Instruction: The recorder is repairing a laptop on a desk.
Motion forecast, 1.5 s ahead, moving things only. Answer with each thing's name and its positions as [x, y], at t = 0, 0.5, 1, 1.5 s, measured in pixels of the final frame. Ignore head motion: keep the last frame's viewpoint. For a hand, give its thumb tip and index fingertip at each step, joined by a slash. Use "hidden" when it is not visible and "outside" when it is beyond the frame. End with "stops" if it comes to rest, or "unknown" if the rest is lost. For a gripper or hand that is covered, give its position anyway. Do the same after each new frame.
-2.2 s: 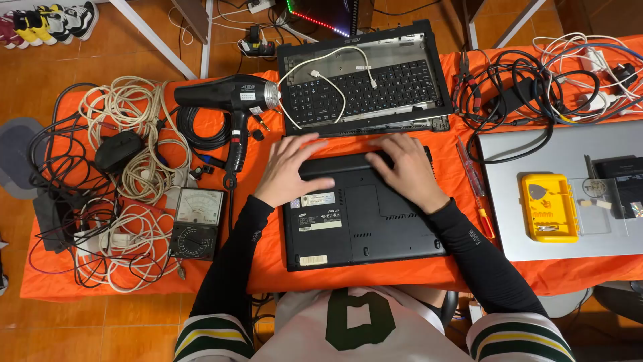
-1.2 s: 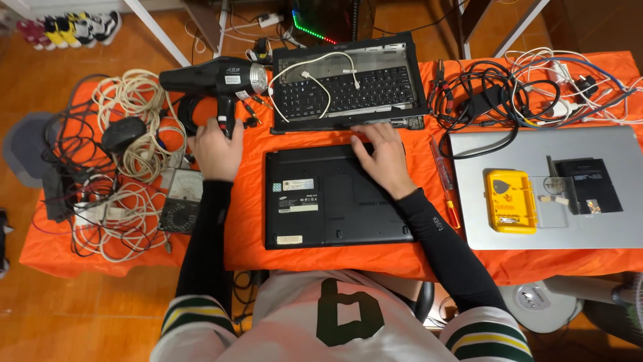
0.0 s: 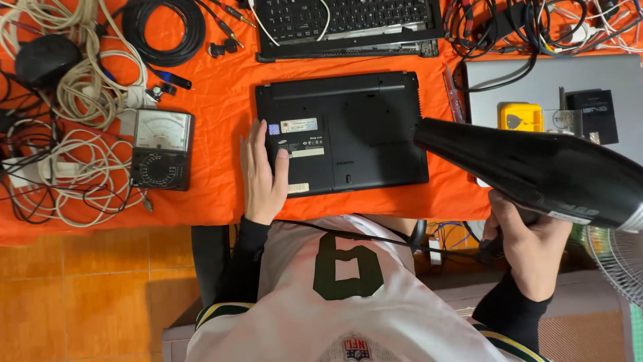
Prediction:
black hair dryer: [548, 176] [478, 168] [507, 150] [499, 158]
left hand: [283, 152]/[263, 123] [280, 152]/[265, 123] [277, 157]/[268, 132] [274, 159]/[269, 137]
right hand: [496, 195]/[498, 189] [446, 189]/[455, 171] [467, 171]/[469, 172] [455, 175]/[460, 178]

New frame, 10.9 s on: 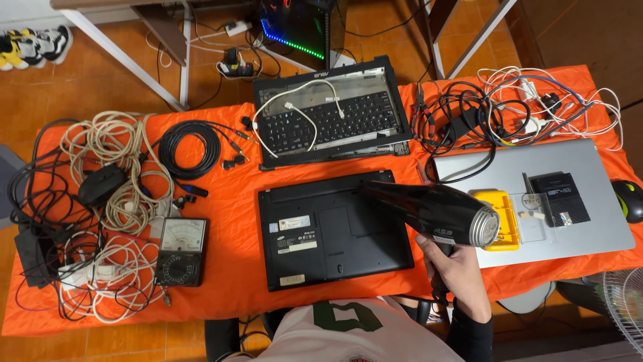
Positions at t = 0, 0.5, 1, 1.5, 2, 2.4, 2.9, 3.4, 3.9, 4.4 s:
black hair dryer: [439, 211] [442, 219] [437, 214] [454, 222] [458, 235] [443, 236] [446, 233] [442, 224] [472, 215] [462, 227]
right hand: [420, 237]/[422, 248] [420, 244]/[422, 248] [418, 241]/[419, 242] [429, 247]/[428, 240] [426, 257]/[431, 262] [413, 258]/[417, 264] [416, 254]/[417, 253] [417, 247]/[419, 249] [442, 242]/[443, 242] [436, 253]/[440, 257]

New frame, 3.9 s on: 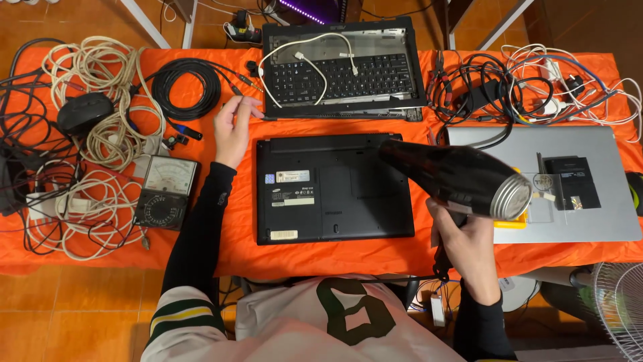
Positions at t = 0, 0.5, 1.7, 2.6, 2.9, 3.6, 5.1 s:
black hair dryer: [463, 179] [452, 190] [410, 176] [367, 162] [359, 168] [366, 178] [361, 172]
left hand: [246, 101]/[257, 105] [243, 99]/[255, 106] [270, 114]/[288, 118] [247, 110]/[275, 101] [246, 110]/[274, 101] [246, 110]/[275, 101] [279, 146]/[286, 130]
right hand: [431, 205]/[432, 206] [424, 216]/[428, 221] [387, 205]/[389, 209] [354, 192]/[353, 192] [349, 202]/[346, 196] [358, 210]/[352, 203] [347, 204]/[346, 200]

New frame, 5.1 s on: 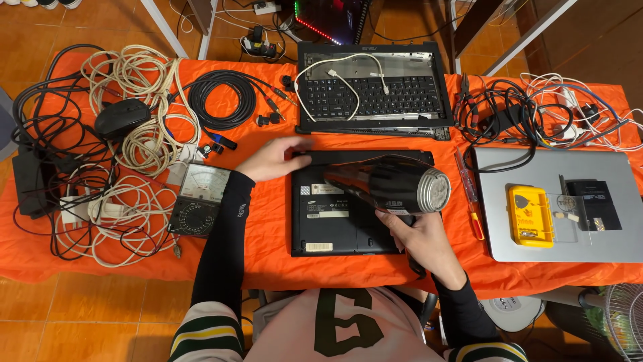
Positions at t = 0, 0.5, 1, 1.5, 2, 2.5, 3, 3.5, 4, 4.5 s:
black hair dryer: [394, 184] [395, 183] [404, 184] [396, 182] [387, 200] [424, 227] [509, 236] [523, 237] [523, 233] [538, 235]
left hand: [308, 157]/[314, 142] [308, 162]/[312, 142] [315, 169]/[316, 151] [316, 163]/[318, 146] [309, 133]/[314, 138] [304, 126]/[316, 137] stops
right hand: [381, 214]/[378, 211] [383, 213]/[379, 208] [388, 213]/[386, 213] [383, 212]/[379, 210] [379, 234]/[378, 229] [419, 263]/[413, 254] [488, 268]/[494, 280] [498, 264]/[506, 280] [501, 263]/[502, 271] [505, 262]/[509, 263]

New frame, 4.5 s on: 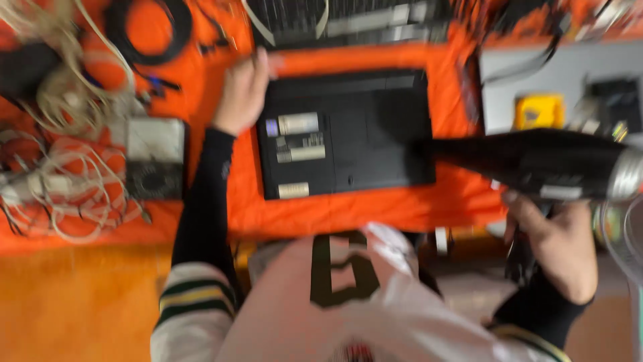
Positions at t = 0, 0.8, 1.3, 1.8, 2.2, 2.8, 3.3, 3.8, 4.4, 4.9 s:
black hair dryer: [551, 163] [531, 125] [491, 78] [386, 83] [348, 90] [372, 145] [487, 115] [554, 163] [549, 181] [506, 163]
left hand: [261, 56]/[278, 64] [255, 42]/[273, 62] [261, 41]/[292, 70] [207, 38]/[245, 31] [182, 44]/[211, 19] [178, 50]/[208, 47] [166, 36]/[196, 17] [166, 33]/[194, 14] [171, 44]/[197, 25] [169, 30]/[198, 16]
right hand: [508, 196]/[512, 196] [499, 156]/[504, 149] [458, 119]/[462, 132] [374, 131]/[380, 137] [341, 132]/[353, 140] [372, 186]/[365, 169] [459, 154]/[466, 164] [511, 192]/[518, 190] [515, 204]/[514, 192] [487, 191]/[488, 167]

